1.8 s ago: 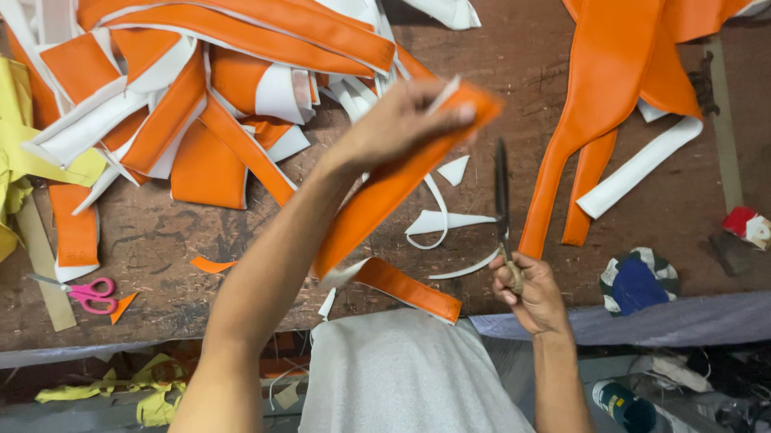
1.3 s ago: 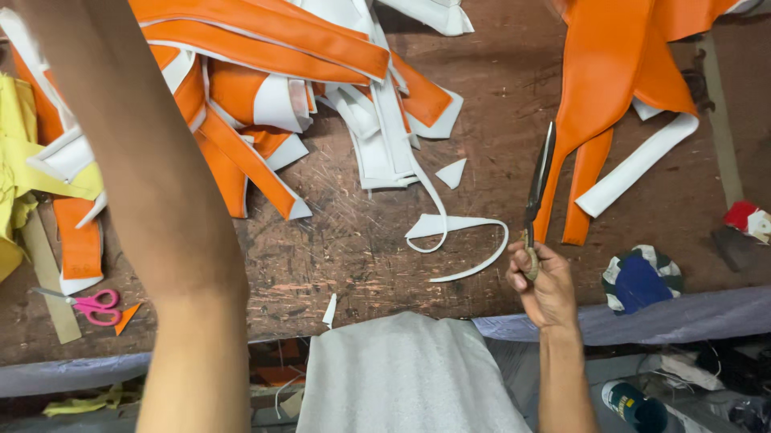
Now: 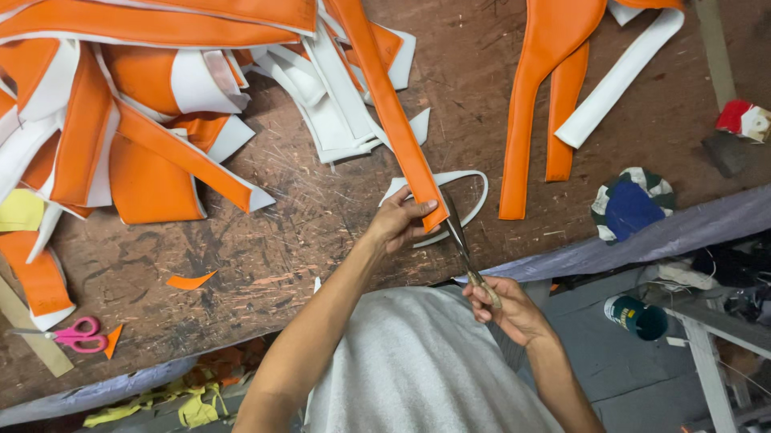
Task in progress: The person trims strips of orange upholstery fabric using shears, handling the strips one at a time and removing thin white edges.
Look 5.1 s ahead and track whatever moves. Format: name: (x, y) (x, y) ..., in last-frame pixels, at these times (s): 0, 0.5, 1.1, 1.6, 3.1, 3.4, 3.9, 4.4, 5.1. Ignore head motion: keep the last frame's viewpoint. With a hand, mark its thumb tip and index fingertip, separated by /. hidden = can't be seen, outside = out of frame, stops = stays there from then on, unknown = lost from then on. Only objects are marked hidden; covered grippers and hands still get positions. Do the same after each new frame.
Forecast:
large metal shears: (463, 247) (463, 240) (463, 242) (463, 238) (464, 232) (463, 226) (458, 223) (453, 225) (454, 218)
long orange strip with tapered end: (383, 90) (385, 93) (392, 97) (396, 100) (410, 126) (414, 132) (412, 128) (407, 137) (418, 142)
left hand: (432, 203)/(431, 188) (437, 206)/(434, 188) (439, 218)/(440, 199) (434, 202)/(436, 190) (451, 250)/(458, 233) (453, 261)/(462, 248) (430, 171)/(432, 164) (422, 181)/(421, 175) (437, 201)/(438, 192)
right hand: (478, 288)/(468, 294) (478, 278)/(467, 286) (475, 279)/(467, 283) (475, 277)/(468, 281) (473, 266)/(467, 269) (473, 261)/(465, 262) (466, 261)/(459, 262) stops

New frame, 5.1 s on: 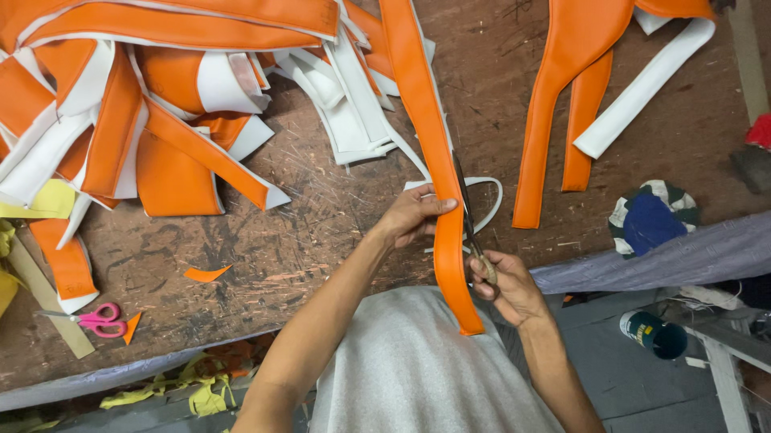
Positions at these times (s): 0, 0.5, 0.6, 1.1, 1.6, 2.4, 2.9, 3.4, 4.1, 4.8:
long orange strip with tapered end: (435, 144) (435, 150) (437, 150) (437, 156) (441, 156) (441, 167) (442, 179) (442, 185) (452, 195) (458, 200)
left hand: (452, 204)/(453, 195) (456, 222)/(456, 211) (459, 231)/(462, 220) (463, 248)/(466, 237) (453, 213)/(453, 201) (446, 190)/(445, 167) (444, 191)/(444, 167) (445, 192)/(447, 168) (456, 214)/(461, 188) (463, 223)/(464, 191)
right hand: (478, 261)/(472, 264) (476, 256)/(474, 260) (475, 253)/(472, 256) (475, 251)/(473, 255) (470, 257)/(466, 256) (477, 253)/(471, 264) (478, 252)/(468, 261) (476, 252)/(469, 261) (478, 244)/(472, 252) (477, 245)/(471, 249)

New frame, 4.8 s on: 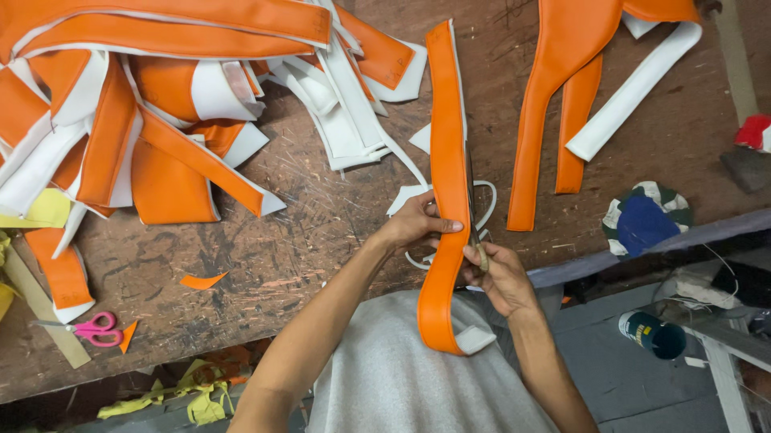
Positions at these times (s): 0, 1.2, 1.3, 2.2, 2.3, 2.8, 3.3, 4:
large metal shears: (472, 216) (481, 212) (482, 209) (492, 185) (486, 182) (477, 179) (475, 168) (470, 179)
long orange strip with tapered end: (452, 204) (446, 164) (445, 161) (448, 99) (439, 92) (439, 97) (433, 99) (430, 124)
left hand: (457, 227)/(457, 196) (455, 150)/(448, 87) (457, 150)/(445, 82) (460, 128)/outside (455, 115)/outside (452, 112)/outside (451, 118)/outside (430, 90)/outside
right hand: (471, 249)/(466, 253) (491, 270)/(474, 264) (489, 270)/(474, 262) (501, 261)/(477, 203) (496, 263)/(465, 211) (482, 256)/(455, 212) (476, 243)/(463, 218) (471, 258)/(451, 223)

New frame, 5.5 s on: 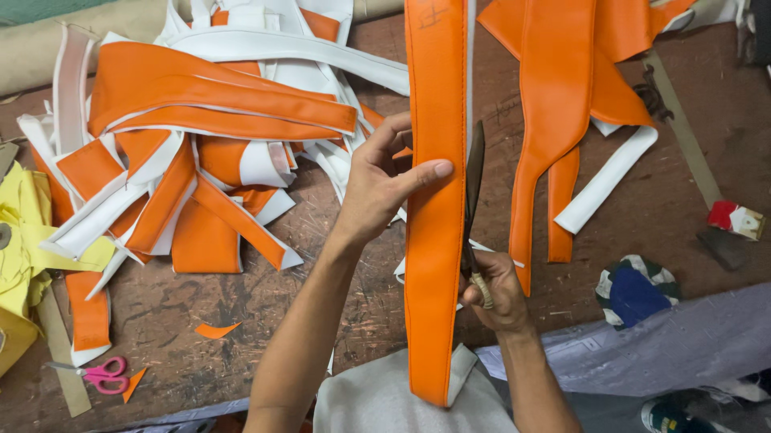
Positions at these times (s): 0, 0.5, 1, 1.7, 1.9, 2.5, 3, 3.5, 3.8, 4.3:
large metal shears: (470, 229) (475, 223) (482, 219) (493, 210) (496, 211) (496, 220) (657, 98) (623, 84) (523, 158) (406, 180)
long orange strip with tapered end: (436, 223) (439, 243) (436, 278) (439, 301) (438, 307) (445, 264) (599, 102) (551, 130) stops
thin white fabric trimmings: (400, 271) (400, 271) (400, 271) (400, 271) (400, 271) (400, 271) (400, 271) (442, 253) (414, 290) outside
left hand: (445, 169)/(436, 119) (454, 191)/(445, 144) (458, 220)/(455, 181) (465, 245)/(466, 207) (466, 252)/(466, 217) (467, 190)/(460, 163) (565, 2)/outside (481, 268)/(487, 240) (418, 286)/(428, 271) (277, 383)/(266, 380)
right hand: (471, 298)/(452, 277) (473, 292)/(454, 269) (476, 285)/(459, 258) (482, 272)/(470, 249) (486, 271)/(471, 244) (480, 284)/(472, 259) (606, 129)/(628, 118) (595, 127)/(599, 125) (511, 189)/(516, 187) (406, 218)/(417, 215)

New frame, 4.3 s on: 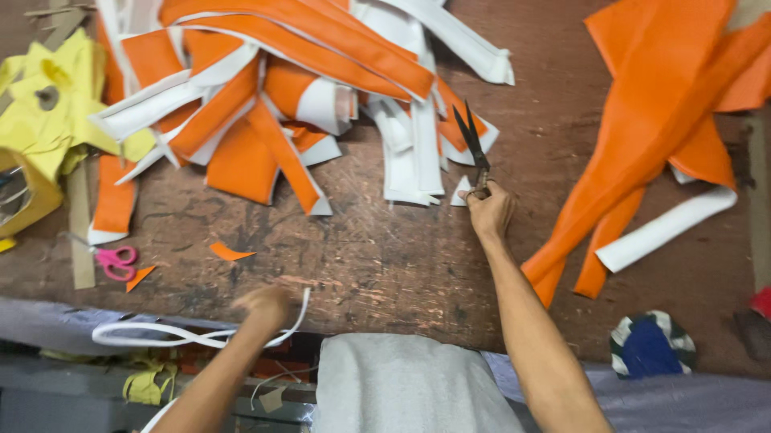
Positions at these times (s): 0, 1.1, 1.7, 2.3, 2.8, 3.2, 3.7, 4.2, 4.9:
large metal shears: (478, 156) (399, 233) (444, 242) (451, 250) (480, 253) (503, 220) (525, 218) (477, 293) (473, 278)
long orange strip with white borders: (307, 51) (307, 51) (307, 51) (307, 51) (319, 50) (332, 110) (313, 107) (295, 128) (291, 128)
left hand: (288, 306)/(277, 298) (407, 248)/(413, 243) (331, 160)/(319, 139) (408, 105)/(405, 101) (439, 82)/(436, 84) (439, 222)/(440, 210) (456, 273)/(465, 239) (452, 220)/(461, 201) (455, 231)/(465, 179)
right hand: (464, 194)/(476, 194) (400, 282)/(397, 272) (432, 284)/(439, 270) (440, 294)/(442, 281) (462, 293)/(462, 283) (465, 254)/(469, 246) (483, 273)/(494, 258) (473, 348)/(466, 326) (465, 328)/(461, 314)

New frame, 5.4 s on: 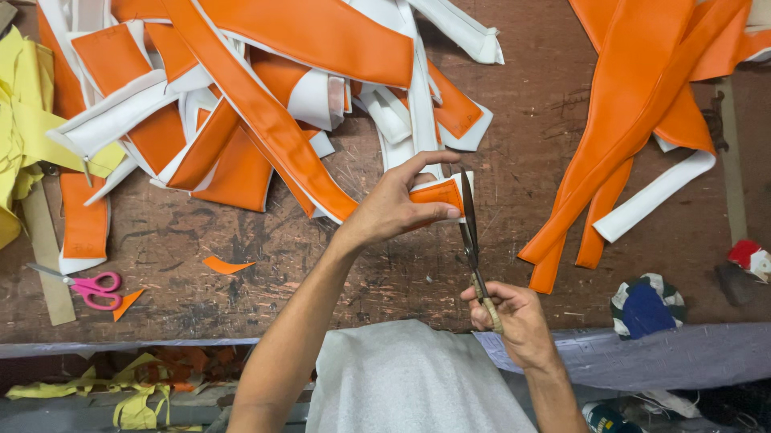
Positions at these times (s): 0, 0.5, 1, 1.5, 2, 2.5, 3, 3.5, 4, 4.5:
large metal shears: (473, 257) (471, 263) (471, 258) (467, 258) (500, 218) (506, 238) (456, 213) (472, 248) (473, 303) (474, 301)
long orange strip with white borders: (265, 120) (267, 117) (274, 123) (273, 128) (291, 144) (315, 153) (411, 119) (416, 121) (420, 148) (420, 152)
left hand: (458, 216)/(457, 158) (454, 219)/(455, 162) (455, 225)/(456, 172) (451, 227)/(451, 173) (465, 298)/(478, 217) (316, 134)/(298, 121) (398, 80)/(359, 65) (438, 245)/(440, 234) (446, 255)/(444, 237) (447, 259)/(446, 239)
right hand: (474, 311)/(465, 297) (470, 317)/(464, 301) (474, 315)/(462, 298) (469, 315)/(460, 301) (471, 273)/(472, 254) (488, 291)/(488, 275) (440, 260)/(442, 247) (465, 287)/(463, 281) (489, 348)/(478, 351) (490, 343)/(476, 347)

